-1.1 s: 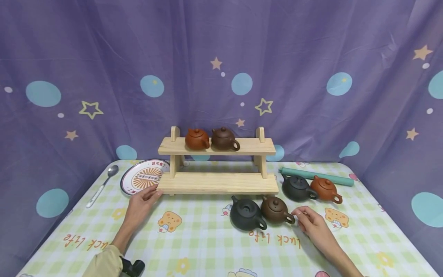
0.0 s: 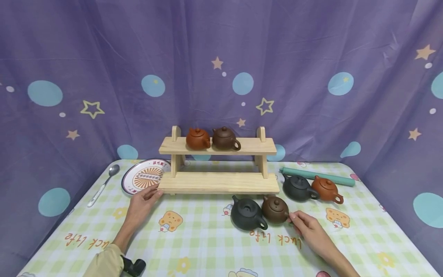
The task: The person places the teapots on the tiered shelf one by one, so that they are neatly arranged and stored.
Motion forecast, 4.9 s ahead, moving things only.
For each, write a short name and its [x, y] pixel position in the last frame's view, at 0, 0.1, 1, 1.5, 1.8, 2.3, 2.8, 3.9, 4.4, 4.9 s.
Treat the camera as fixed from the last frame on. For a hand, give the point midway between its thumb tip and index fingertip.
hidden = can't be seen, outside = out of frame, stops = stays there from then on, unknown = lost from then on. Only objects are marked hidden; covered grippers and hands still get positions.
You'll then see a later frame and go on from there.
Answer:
brown clay teapot: [275, 210] [275, 210] [275, 210] [276, 210] [276, 209] [277, 204] [278, 197] [274, 171] [269, 161] [264, 153]
right hand: [283, 216] [283, 217] [286, 216] [287, 215] [288, 214] [289, 208] [291, 200] [287, 175] [281, 165] [276, 157]

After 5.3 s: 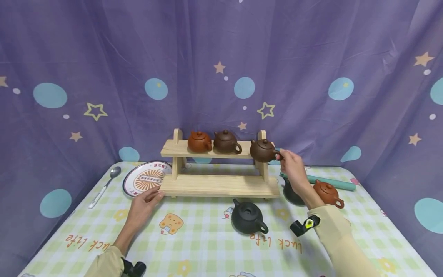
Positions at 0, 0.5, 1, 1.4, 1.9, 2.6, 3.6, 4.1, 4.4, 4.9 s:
brown clay teapot: [262, 151] [261, 147] [258, 144] [257, 143] [255, 143] stops
right hand: [274, 154] [271, 150] [268, 147] [265, 146] [263, 146] [260, 146] [259, 146] [266, 148] [269, 157] [271, 181]

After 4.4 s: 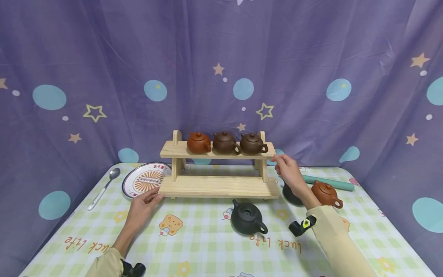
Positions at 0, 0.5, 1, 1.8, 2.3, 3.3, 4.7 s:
right hand: [268, 158] [270, 181] [266, 203] [260, 220] [256, 226] [255, 227] [252, 217]

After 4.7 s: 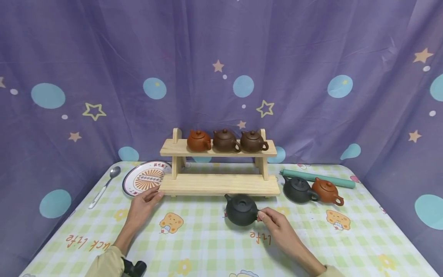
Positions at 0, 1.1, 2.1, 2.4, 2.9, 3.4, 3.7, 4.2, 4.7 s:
black teapot with recessed lid: [242, 209] [227, 197] [215, 188] [212, 185] [206, 183] [201, 180] stops
right hand: [252, 215] [239, 202] [226, 193] [222, 191] [216, 189] [209, 186] [208, 186] [206, 187] [203, 188]

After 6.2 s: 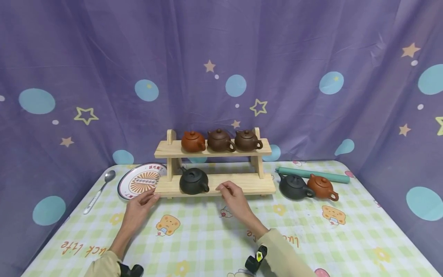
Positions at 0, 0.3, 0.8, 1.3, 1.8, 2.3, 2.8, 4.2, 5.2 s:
right hand: [213, 188] [220, 190] [235, 196] [254, 197] [274, 198] [294, 194] [307, 190] stops

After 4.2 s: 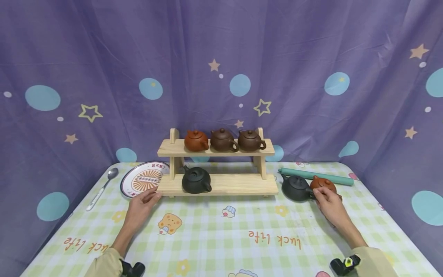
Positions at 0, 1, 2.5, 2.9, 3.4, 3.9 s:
black teapot with knobbed lid: [296, 189] [296, 188] [299, 187] [296, 186] [289, 186] [280, 184]
right hand: [309, 190] [307, 193] [312, 191] [310, 190] [304, 190] [294, 188]

